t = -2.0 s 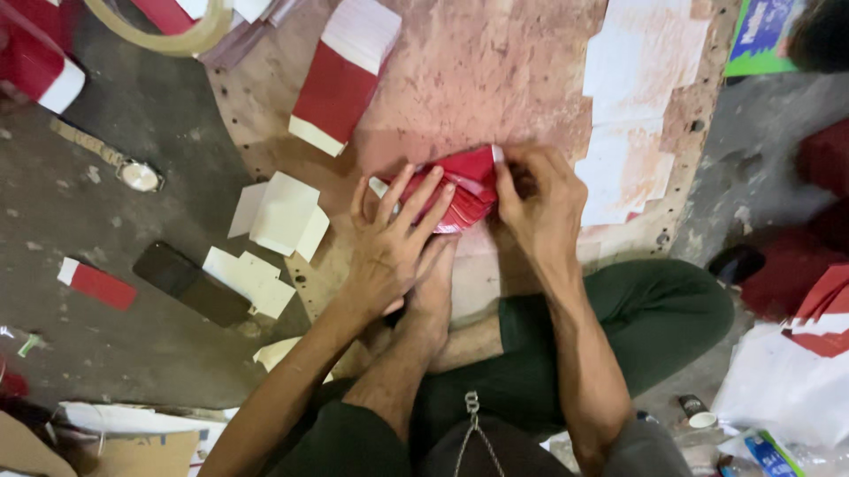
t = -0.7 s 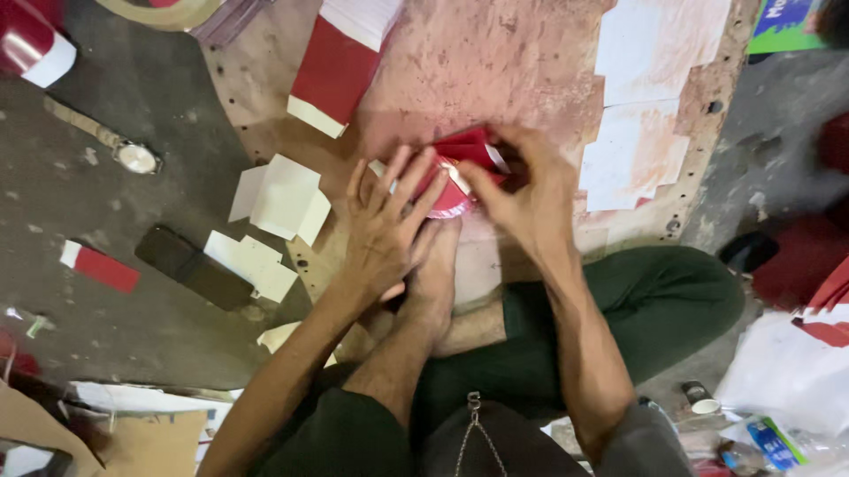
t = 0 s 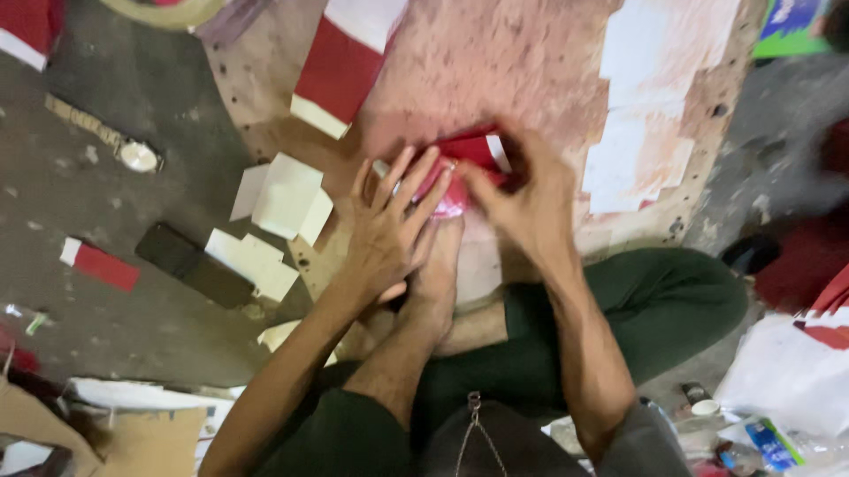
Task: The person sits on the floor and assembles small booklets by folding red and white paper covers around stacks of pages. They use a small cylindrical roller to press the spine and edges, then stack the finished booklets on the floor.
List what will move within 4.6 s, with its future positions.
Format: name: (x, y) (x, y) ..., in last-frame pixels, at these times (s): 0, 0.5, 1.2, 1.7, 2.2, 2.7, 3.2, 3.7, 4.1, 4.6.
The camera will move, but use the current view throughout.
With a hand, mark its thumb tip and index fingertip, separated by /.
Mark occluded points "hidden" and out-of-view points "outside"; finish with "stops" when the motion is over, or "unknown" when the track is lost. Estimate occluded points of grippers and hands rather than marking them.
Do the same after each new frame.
stack of glossy red paper covers: (458, 170) (456, 171) (453, 169) (452, 175) (451, 177) (444, 191) (443, 182) (442, 176) (445, 178) (449, 168)
left hand: (437, 229)/(442, 183) (436, 231)/(440, 180) (434, 231)/(435, 183) (435, 233)/(435, 183) (433, 234)/(431, 179) (435, 229)/(429, 174) (434, 226)/(427, 171) (432, 228)/(422, 174) (430, 227)/(421, 173) (430, 222)/(415, 165)
right hand: (469, 174)/(502, 130) (467, 169)/(494, 129) (462, 174)/(486, 131) (463, 169)/(487, 136) (468, 165)/(485, 126) (468, 164)/(480, 143) (467, 162)/(474, 139) (465, 162)/(469, 143) (465, 155)/(476, 127) (443, 169)/(466, 130)

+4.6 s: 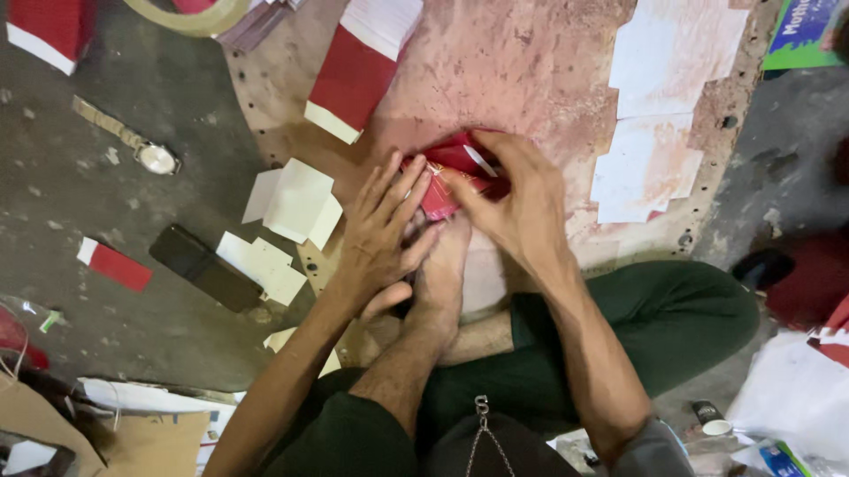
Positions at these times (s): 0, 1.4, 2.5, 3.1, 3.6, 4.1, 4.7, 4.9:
stack of glossy red paper covers: (458, 172) (454, 160) (457, 149) (461, 157) (476, 153) (507, 189) (518, 203) (518, 203)
stack of folded red and white papers: (362, 66) (362, 66) (362, 66) (362, 66) (362, 66) (362, 66) (375, 77) (380, 65)
left hand: (439, 225)/(424, 170) (436, 224)/(419, 176) (427, 218)/(411, 172) (427, 215)/(411, 169) (461, 228)/(464, 163) (495, 239)/(512, 169) (364, 91)/(320, 53) (368, 77)/(330, 38)
right hand: (452, 174)/(476, 135) (468, 164)/(467, 144) (446, 173)/(455, 142) (439, 177)/(469, 122) (471, 188)/(477, 155) (526, 178)/(536, 153) (606, 166)/(575, 208) (558, 175)/(560, 171)

